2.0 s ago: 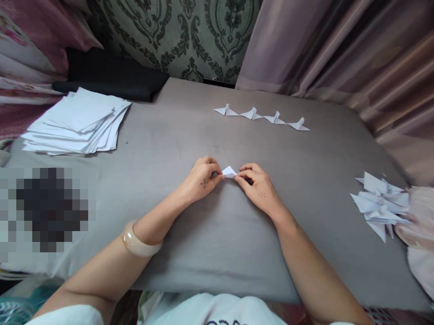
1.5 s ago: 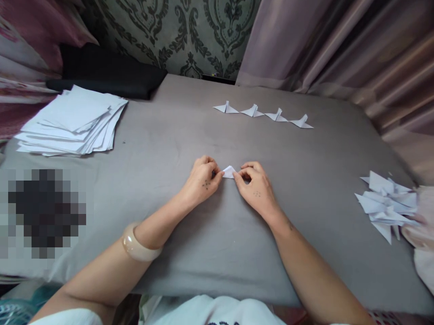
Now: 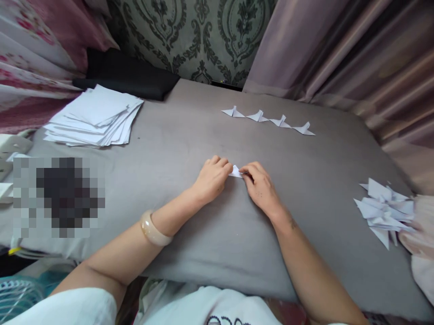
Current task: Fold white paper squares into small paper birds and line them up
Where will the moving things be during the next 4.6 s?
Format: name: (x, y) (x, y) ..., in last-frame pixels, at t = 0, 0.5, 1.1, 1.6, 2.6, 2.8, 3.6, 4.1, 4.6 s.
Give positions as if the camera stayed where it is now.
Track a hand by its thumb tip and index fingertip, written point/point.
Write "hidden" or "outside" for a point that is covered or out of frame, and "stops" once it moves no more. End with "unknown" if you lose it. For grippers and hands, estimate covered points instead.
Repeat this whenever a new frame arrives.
folded white paper square: (235, 172) (233, 169) (230, 170) (236, 172) (244, 162) (245, 164) (245, 163) (240, 162) (239, 163)
left hand: (223, 172)/(231, 175) (223, 171)/(228, 170) (222, 172)/(227, 170) (227, 175)/(231, 172) (240, 165)/(237, 162) (241, 167)/(238, 164) (247, 175)/(241, 166) (239, 162)/(234, 164) (238, 168)/(234, 155)
right hand: (246, 175)/(239, 175) (230, 174)/(235, 178) (233, 174)/(235, 174) (246, 179)/(237, 171) (249, 165)/(254, 156) (252, 164)/(254, 156) (245, 169)/(248, 162) (242, 169)/(245, 163) (247, 169)/(247, 162)

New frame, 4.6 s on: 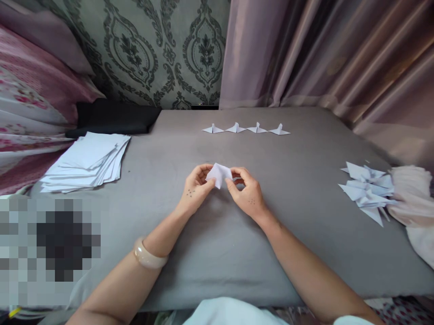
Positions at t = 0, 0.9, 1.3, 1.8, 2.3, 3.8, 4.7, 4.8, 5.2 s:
folded white paper square: (220, 175) (221, 181) (220, 177) (211, 176) (213, 175) (216, 172) stops
left hand: (219, 180)/(214, 169) (224, 182)/(219, 181) (217, 175)/(210, 171) (207, 172)/(203, 168) (209, 181)/(211, 175) (215, 181)/(213, 183) stops
right hand: (228, 179)/(227, 173) (215, 188)/(223, 176) (230, 176)/(233, 169) (227, 187)/(221, 181) (228, 185)/(221, 183) (228, 183)/(228, 186) (228, 182)/(229, 186) (228, 182)/(230, 186) (232, 183)/(234, 184)

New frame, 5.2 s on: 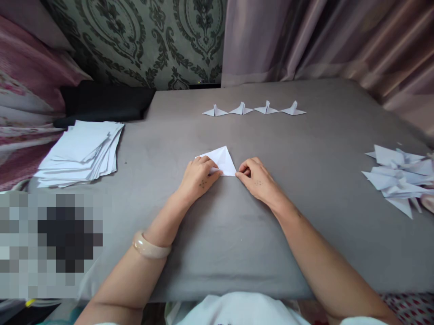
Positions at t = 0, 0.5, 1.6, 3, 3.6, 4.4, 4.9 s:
left hand: (220, 172)/(217, 171) (220, 172)/(217, 171) (218, 171)/(215, 167) (210, 176)/(216, 173) (215, 171)/(214, 150) (216, 179)/(225, 177) (214, 184)/(222, 182)
right hand: (238, 173)/(240, 174) (232, 170)/(231, 168) (229, 175)/(230, 168) (235, 180)/(221, 177) (235, 181)/(220, 177) (237, 174)/(237, 180) (237, 175)/(239, 180)

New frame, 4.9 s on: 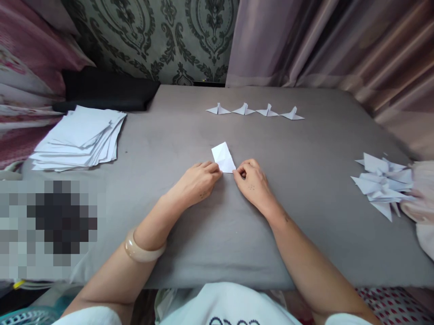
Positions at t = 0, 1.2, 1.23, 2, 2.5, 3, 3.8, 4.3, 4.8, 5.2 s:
left hand: (214, 179)/(221, 178) (206, 168)/(215, 169) (206, 167)/(215, 167) (220, 171)/(218, 175) (222, 172)/(222, 173) (223, 168)/(219, 171) (223, 170)/(219, 170) (223, 170)/(220, 171) (220, 171)/(220, 173) (223, 169)/(220, 171)
right hand: (236, 171)/(238, 177) (229, 169)/(232, 167) (228, 170)/(231, 169) (233, 174)/(229, 174) (235, 175)/(230, 176) (235, 172)/(234, 175) (240, 173)/(240, 175) (238, 176)/(235, 176) stops

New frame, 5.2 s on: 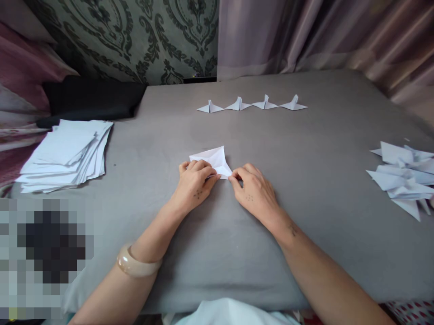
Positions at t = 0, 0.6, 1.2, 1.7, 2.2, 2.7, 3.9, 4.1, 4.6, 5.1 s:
left hand: (219, 175)/(216, 177) (219, 175)/(213, 175) (219, 175)/(214, 175) (210, 169)/(205, 174) (207, 170)/(208, 155) (213, 177)/(218, 179) (213, 186)/(232, 181) (214, 184)/(231, 180) (207, 173)/(216, 166) (217, 179)/(216, 182)
right hand: (232, 177)/(233, 181) (231, 177)/(234, 181) (232, 177)/(225, 177) (231, 181)/(220, 182) (230, 182)/(217, 179) (229, 180)/(225, 183) (239, 170)/(238, 175) (235, 173)/(233, 169) (236, 171)/(226, 172) (233, 181)/(230, 182)

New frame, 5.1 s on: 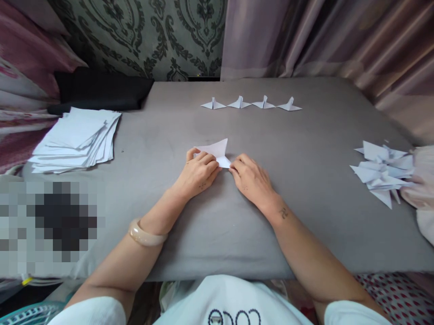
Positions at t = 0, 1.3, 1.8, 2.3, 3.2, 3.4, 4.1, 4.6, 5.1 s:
left hand: (219, 166)/(217, 170) (220, 163)/(218, 161) (204, 162)/(214, 162) (219, 164)/(219, 164) (228, 179)/(227, 171) (230, 181)/(232, 170) (212, 161)/(219, 156) (221, 168)/(217, 174) (222, 163)/(217, 165)
right hand: (233, 169)/(230, 171) (238, 163)/(230, 162) (233, 169)/(222, 170) (232, 170)/(222, 170) (243, 158)/(242, 163) (242, 158)/(239, 163) (235, 161)/(226, 164) (232, 169)/(231, 171) (233, 167)/(233, 170)

